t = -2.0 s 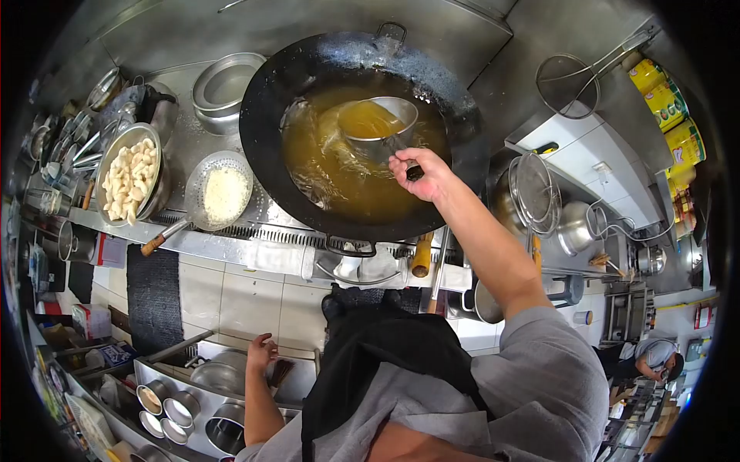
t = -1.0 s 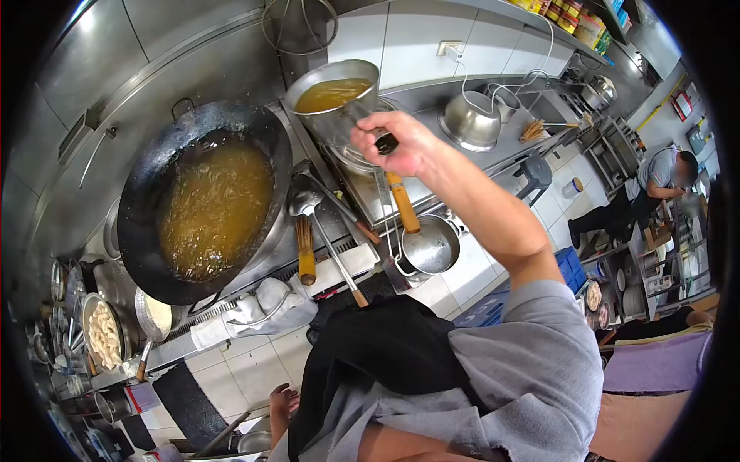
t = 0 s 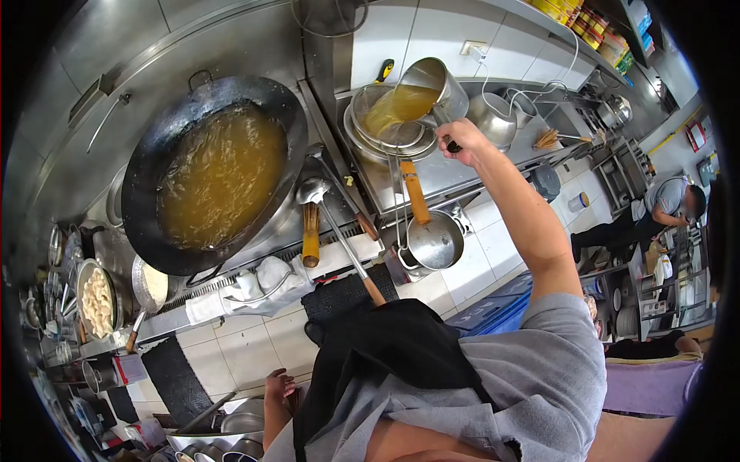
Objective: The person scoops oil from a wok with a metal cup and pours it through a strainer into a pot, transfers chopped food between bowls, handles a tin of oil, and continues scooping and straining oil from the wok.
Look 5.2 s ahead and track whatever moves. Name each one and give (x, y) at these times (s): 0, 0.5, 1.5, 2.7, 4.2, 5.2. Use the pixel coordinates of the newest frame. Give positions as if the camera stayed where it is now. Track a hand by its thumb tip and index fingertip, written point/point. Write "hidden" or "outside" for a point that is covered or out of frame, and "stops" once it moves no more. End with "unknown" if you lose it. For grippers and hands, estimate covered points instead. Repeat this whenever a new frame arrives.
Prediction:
metal scoop cup with handle: (435, 91) (411, 96) (237, 115) (175, 184) (410, 98) (415, 96)
left hand: (285, 377)/(285, 368) (260, 383)/(261, 374) (251, 397)/(250, 387) (261, 403)/(259, 395) (263, 365)/(264, 356) (262, 370)/(263, 360)
right hand: (436, 132)/(441, 135) (410, 147)/(414, 148) (280, 167)/(286, 143) (187, 191)/(192, 192) (418, 124)/(423, 126) (414, 144)/(420, 139)

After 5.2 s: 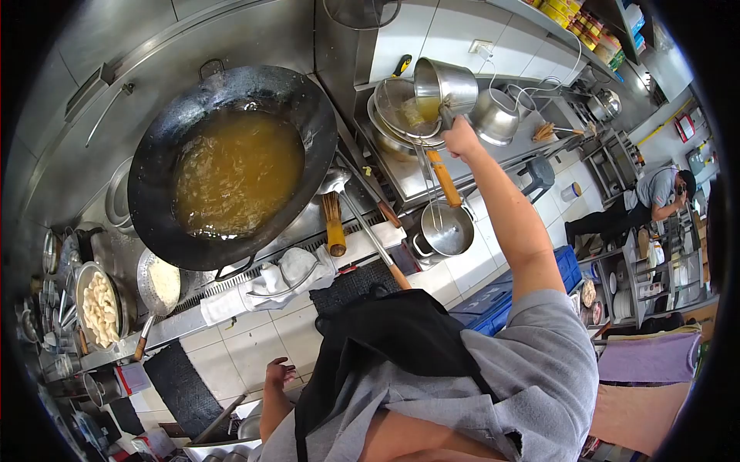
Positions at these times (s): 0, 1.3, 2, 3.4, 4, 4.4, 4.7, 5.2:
metal scoop cup with handle: (445, 90) (243, 148) (205, 169) (447, 93) (444, 88) (432, 76) (419, 76) (364, 65)
left hand: (287, 367)/(286, 357) (291, 402)/(287, 391) (284, 395)/(280, 383) (286, 355)/(286, 344) (286, 356)/(286, 347) (287, 358)/(288, 347) (285, 357)/(285, 345) (278, 377)/(278, 366)
right hand: (445, 133)/(449, 129) (268, 187)/(263, 172) (226, 175)/(230, 176) (456, 113)/(458, 113) (442, 122)/(445, 109) (441, 131)/(444, 103) (439, 144)/(436, 113) (381, 125)/(393, 97)

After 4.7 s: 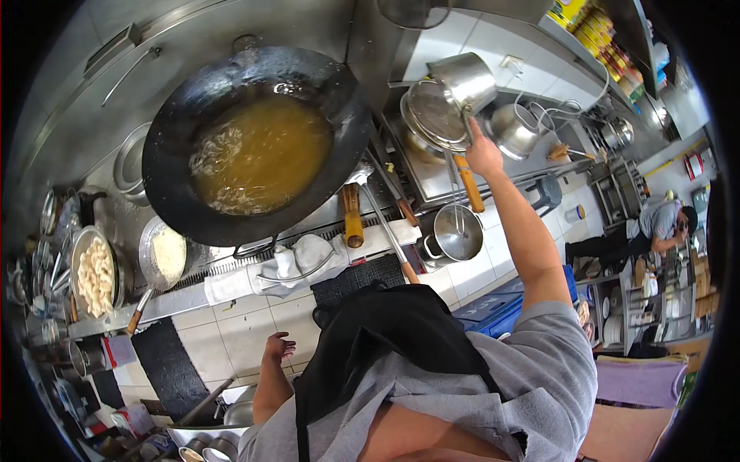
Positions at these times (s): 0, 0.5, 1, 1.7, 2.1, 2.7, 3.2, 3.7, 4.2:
metal scoop cup with handle: (461, 83) (417, 63) (295, 102) (237, 136) (212, 144) (320, 61) (453, 84) (479, 101) (482, 99)
left hand: (286, 344)/(287, 333) (276, 365)/(277, 353) (273, 367)/(270, 354) (283, 384)/(278, 373) (279, 388)/(276, 377) (275, 362)/(274, 352) (277, 340)/(278, 329) stops
right hand: (472, 150)/(473, 120) (426, 123)/(439, 98) (322, 144)/(314, 116) (243, 170)/(249, 144) (232, 144)/(237, 146) (365, 76)/(364, 74) (477, 94)/(474, 99) (481, 116)/(484, 116) (478, 119)/(480, 115)

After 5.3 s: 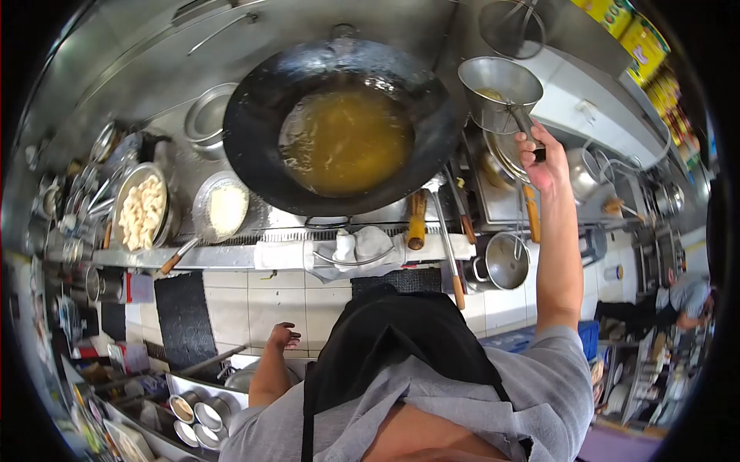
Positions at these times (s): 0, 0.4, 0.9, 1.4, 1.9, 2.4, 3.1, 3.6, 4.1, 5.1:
metal scoop cup with handle: (501, 95) (375, 72) (249, 89) (315, 99) (341, 84) (203, 75) (191, 200) (198, 198) stops
large steel colander bowl: (141, 208) (141, 208) (141, 208) (141, 208) (141, 208) (141, 208) (142, 209) (153, 213) (165, 212) (87, 340)
batch of pale chopped food: (141, 213) (141, 213) (141, 213) (141, 213) (141, 213) (141, 213) (141, 215) (152, 217) (163, 215) (89, 344)
left hand: (291, 335)/(293, 324) (292, 339)/(290, 327) (218, 321)/(212, 312) (130, 299)/(127, 292) (115, 267)/(109, 260) (113, 254)/(113, 248) (106, 190)/(107, 182) (124, 165)/(128, 158) (134, 171)/(139, 167) (49, 297)/(51, 306)
right hand: (533, 129)/(529, 117) (425, 95)/(411, 85) (284, 103)/(273, 100) (303, 121)/(317, 108) (345, 132)/(337, 101) (168, 148)/(191, 117) (178, 259)/(196, 239) (205, 249)/(215, 245) (133, 252)/(140, 250) (45, 325)/(47, 328)

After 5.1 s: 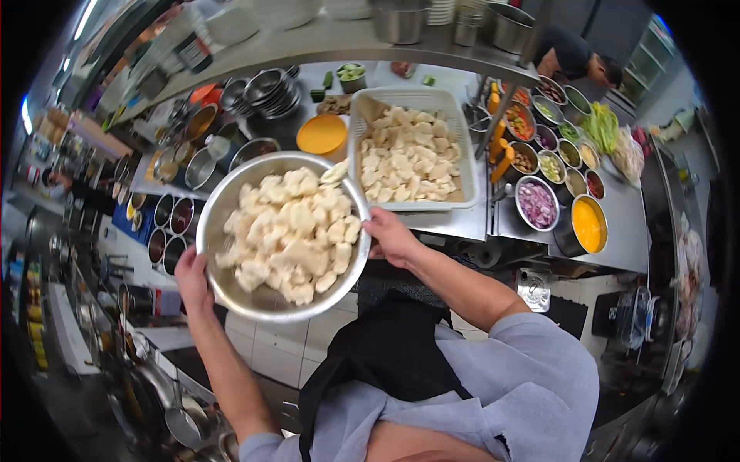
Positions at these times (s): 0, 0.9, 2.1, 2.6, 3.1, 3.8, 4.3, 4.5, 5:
large steel colander bowl: (283, 236) (334, 150) (325, 184) (434, 205) (564, 290) (623, 299) (648, 241) (648, 224) (657, 193)
batch of pale chopped food: (291, 233) (351, 166) (392, 130) stops
left hand: (204, 255)/(204, 244) (315, 80)/(313, 81) (264, 161)/(267, 157) (391, 180)/(388, 183) (592, 266)/(585, 261) (639, 278)/(636, 276) (652, 232)/(649, 235) (653, 220)/(651, 222) (660, 200)/(659, 202)
right hand: (362, 222)/(357, 220) (409, 176)/(405, 172) (419, 171)/(415, 175) (525, 222)/(510, 220) (556, 367)/(549, 358) (567, 407)/(564, 401) (601, 383)/(597, 381) (614, 372)/(611, 370) (658, 337)/(656, 337)

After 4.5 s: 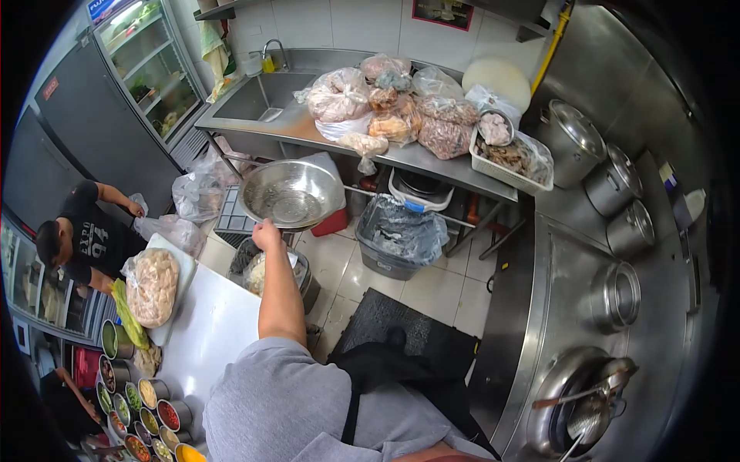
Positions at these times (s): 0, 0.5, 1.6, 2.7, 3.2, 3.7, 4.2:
large steel colander bowl: (291, 195) (262, 130) hidden hidden hidden hidden hidden
left hand: (267, 219)/(270, 225) (256, 159)/(259, 162) (444, 259)/(449, 261) outside outside outside unknown
right hand: (480, 401)/(473, 401) (496, 261)/(492, 263) (331, 411)/(330, 410) (268, 404)/(269, 401) outside outside outside

